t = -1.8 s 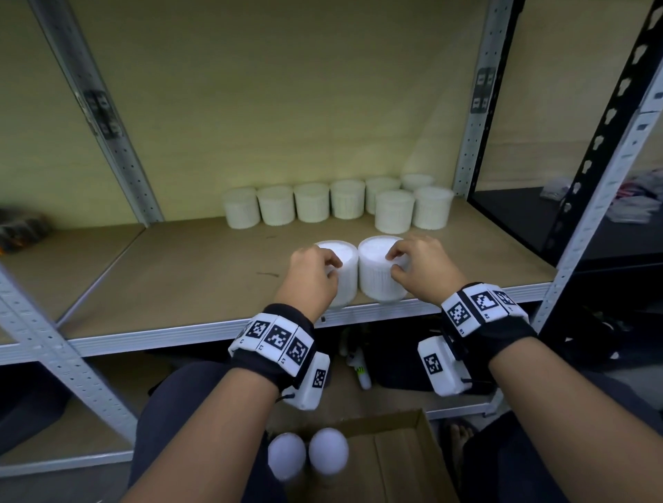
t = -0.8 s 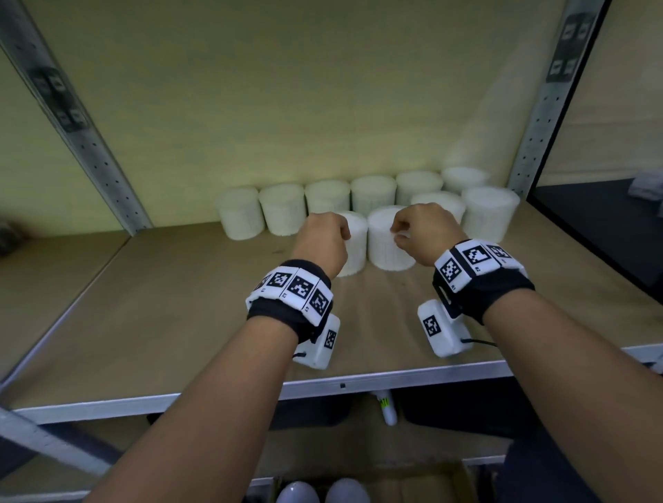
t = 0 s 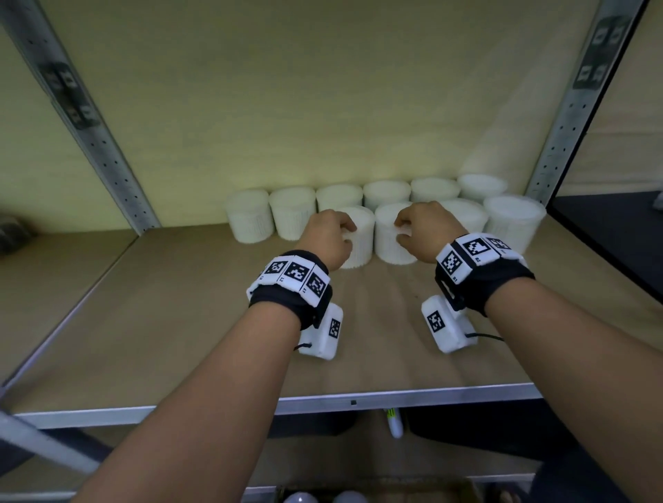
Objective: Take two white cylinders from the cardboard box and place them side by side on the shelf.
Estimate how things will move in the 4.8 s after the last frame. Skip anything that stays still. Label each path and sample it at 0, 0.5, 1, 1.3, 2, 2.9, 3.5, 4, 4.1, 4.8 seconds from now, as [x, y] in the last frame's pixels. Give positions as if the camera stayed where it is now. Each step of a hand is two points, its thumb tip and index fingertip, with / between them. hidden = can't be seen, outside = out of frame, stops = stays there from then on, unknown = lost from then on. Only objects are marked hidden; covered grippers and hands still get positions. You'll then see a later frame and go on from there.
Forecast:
white cylinder with colorful label: [300, 499] [300, 499] [300, 499] [300, 499] outside outside [328, 494] [346, 446] [349, 436] [322, 358]
white cylinder with colorful label: [350, 498] [350, 498] [350, 498] [350, 498] outside outside [359, 485] [387, 436] [396, 426] [392, 343]
left hand: [346, 238]/[353, 226] [346, 306]/[339, 273] [322, 437]/[317, 401] outside/[309, 466] outside outside/[313, 499] outside/[323, 491] outside/[346, 440] outside/[349, 428] [340, 408]/[324, 362]
right hand: [403, 233]/[398, 220] [396, 292]/[396, 266] [367, 409]/[364, 390] [350, 483]/[352, 460] outside/[347, 500] outside/[336, 501] outside/[347, 484] outside/[375, 442] outside/[379, 427] [368, 396]/[371, 351]

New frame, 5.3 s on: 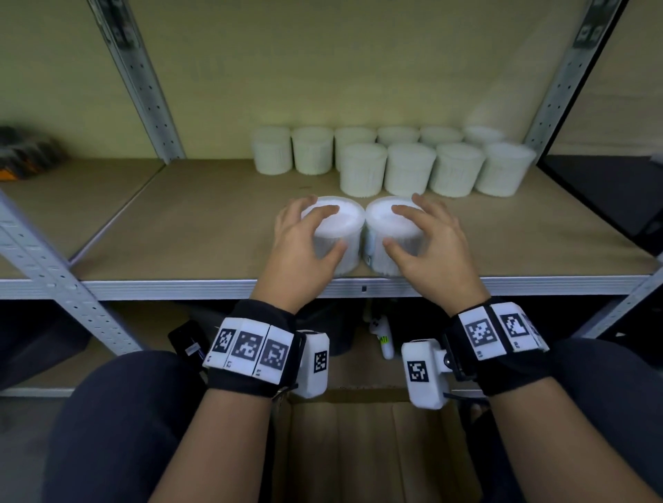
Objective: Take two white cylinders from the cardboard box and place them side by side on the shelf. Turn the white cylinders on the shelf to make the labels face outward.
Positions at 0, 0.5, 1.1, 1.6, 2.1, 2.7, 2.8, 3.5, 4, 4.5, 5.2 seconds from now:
white cylinder with colorful label: [337, 234] [332, 234] [282, 211] [270, 184] [272, 174] [274, 174] [262, 170] stops
white cylinder with colorful label: [393, 234] [388, 234] [328, 205] [310, 177] [309, 169] [316, 167] stops
left hand: [343, 240]/[338, 210] [326, 229]/[336, 219] [271, 202]/[281, 196] [260, 172]/[267, 168] [262, 161]/[270, 158] [289, 151]/[284, 137] [310, 144]/[305, 129] [481, 151]/[464, 142] [481, 152]/[461, 147] stops
right hand: [387, 241]/[391, 211] [402, 232]/[392, 224] [336, 198]/[328, 194] [315, 168]/[308, 166] [315, 159]/[307, 156] [332, 149]/[326, 140] [358, 141]/[353, 135] [516, 144]/[527, 142] [500, 148]/[519, 153] [498, 147]/[517, 149] [500, 147]/[517, 144]

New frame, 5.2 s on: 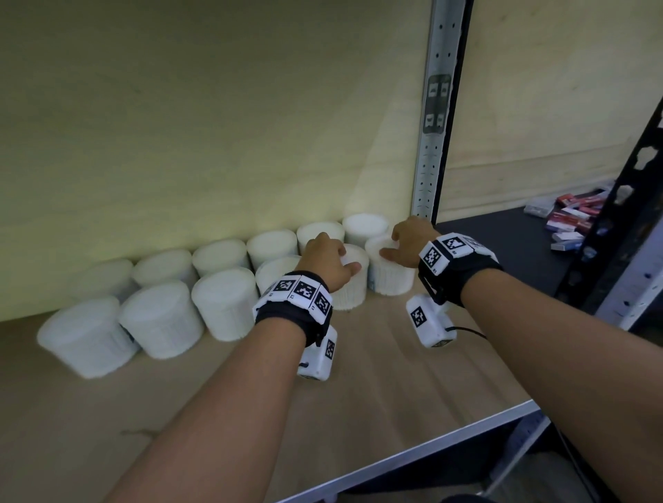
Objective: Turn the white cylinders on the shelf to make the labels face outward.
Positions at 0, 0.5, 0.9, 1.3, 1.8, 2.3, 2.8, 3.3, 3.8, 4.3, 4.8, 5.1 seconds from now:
left hand: [359, 262]/[342, 251] [359, 261]/[342, 251] [358, 262]/[341, 251] [358, 262]/[341, 251] [359, 261]/[342, 251] [358, 262]/[342, 250] [358, 261]/[343, 251] [359, 262]/[343, 251] [341, 267]/[350, 251] [356, 255]/[336, 251] [335, 263]/[350, 249] [355, 249]/[338, 244]
right hand: [380, 248]/[398, 237] [397, 248]/[384, 238] [374, 250]/[394, 238] [387, 253]/[384, 242] [382, 246]/[394, 237] [391, 248]/[387, 238] [382, 252]/[393, 238] [379, 251]/[387, 235] [377, 250]/[389, 240] stops

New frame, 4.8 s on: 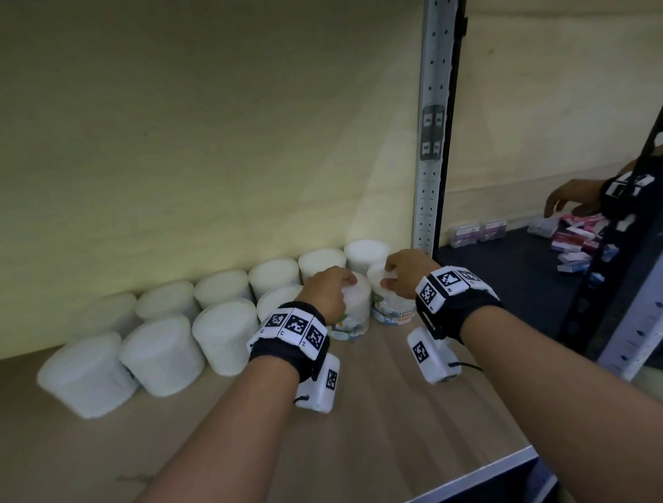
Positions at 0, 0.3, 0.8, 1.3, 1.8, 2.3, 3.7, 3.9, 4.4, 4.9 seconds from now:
white cylinder with colorful label: [227, 336] [227, 336] [227, 336] [227, 336] [227, 336] [227, 336] [227, 336] [227, 336] [240, 338] [244, 338]
white cylinder with colorful label: [276, 304] [276, 304] [276, 304] [276, 304] [276, 304] [276, 304] [276, 304] [276, 304] [281, 325] [278, 325]
white cylinder with colorful label: [349, 307] [351, 307] [350, 307] [351, 309] [357, 319] [379, 364] [405, 423] stops
white cylinder with colorful label: [392, 295] [392, 295] [393, 295] [392, 297] [403, 309] [445, 365] outside outside hidden hidden
left hand: [337, 292]/[351, 277] [357, 278]/[340, 273] [356, 289]/[351, 274] [361, 290]/[347, 275] [367, 299]/[353, 283] [390, 337]/[376, 317] [326, 347]/[319, 324] [265, 326]/[258, 304] [242, 317]/[230, 299] [245, 317]/[234, 300]
right hand: [381, 280]/[390, 269] [381, 280]/[390, 270] [380, 280]/[389, 268] [381, 281]/[390, 271] [387, 289]/[396, 277] [413, 319]/[421, 299] [381, 325]/[390, 303] [307, 299]/[321, 283] [263, 310]/[284, 300] [271, 306]/[282, 298]

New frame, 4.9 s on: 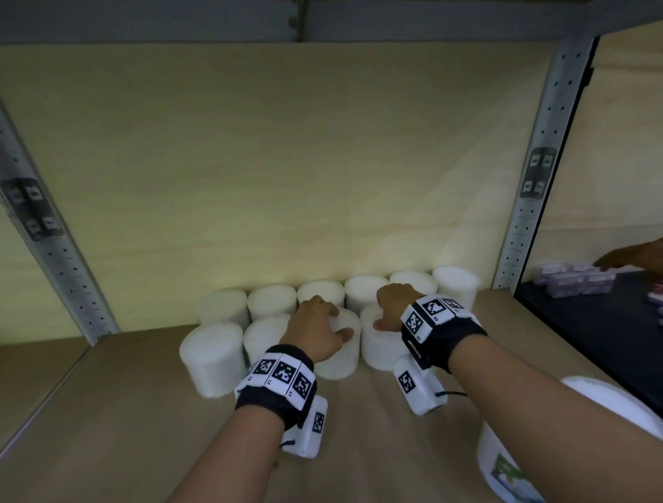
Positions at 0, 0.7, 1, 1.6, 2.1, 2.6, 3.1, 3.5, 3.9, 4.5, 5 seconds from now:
left hand: [352, 326]/[338, 309] [350, 326]/[336, 309] [351, 326]/[337, 309] [350, 326]/[336, 308] [350, 325]/[336, 308] [350, 325]/[336, 308] [350, 326]/[336, 308] [350, 325]/[336, 309] [350, 326]/[336, 309] [329, 329]/[350, 310] [348, 327]/[336, 306]
right hand: [374, 319]/[391, 314] [376, 310]/[372, 299] [367, 317]/[384, 303] [380, 316]/[370, 305] [370, 314]/[385, 305] [386, 321]/[368, 306] [371, 319]/[391, 305] [390, 320]/[373, 301] [392, 321]/[368, 305] [399, 320]/[387, 307] [400, 318]/[388, 305]

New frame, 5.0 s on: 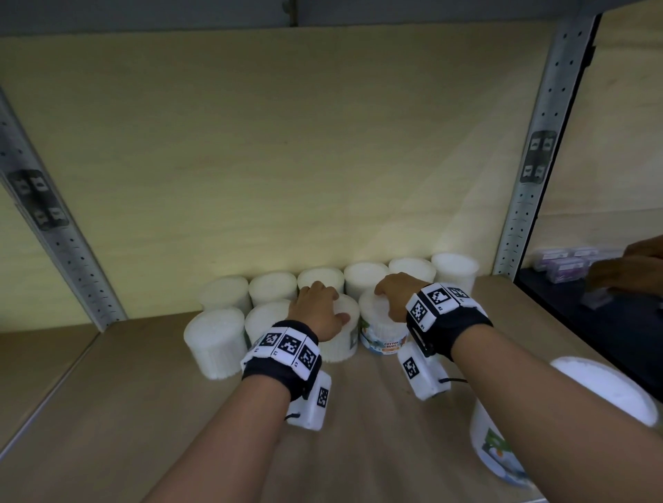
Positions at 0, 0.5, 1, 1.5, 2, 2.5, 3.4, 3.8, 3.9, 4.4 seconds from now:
white cylinder with colorful label: [338, 330] [337, 329] [337, 330] [337, 330] [337, 330] [337, 332] [354, 440] [369, 467] stops
white cylinder with colorful label: [382, 324] [383, 324] [382, 324] [382, 324] [382, 324] [383, 325] [429, 431] [449, 457] stops
left hand: [346, 312]/[335, 292] [342, 298]/[335, 283] [350, 308]/[333, 293] [344, 304]/[335, 290] [347, 314]/[338, 293] [346, 320]/[339, 297] [373, 425]/[361, 384] [390, 452]/[375, 401] [391, 453]/[375, 402] [393, 457]/[377, 406]

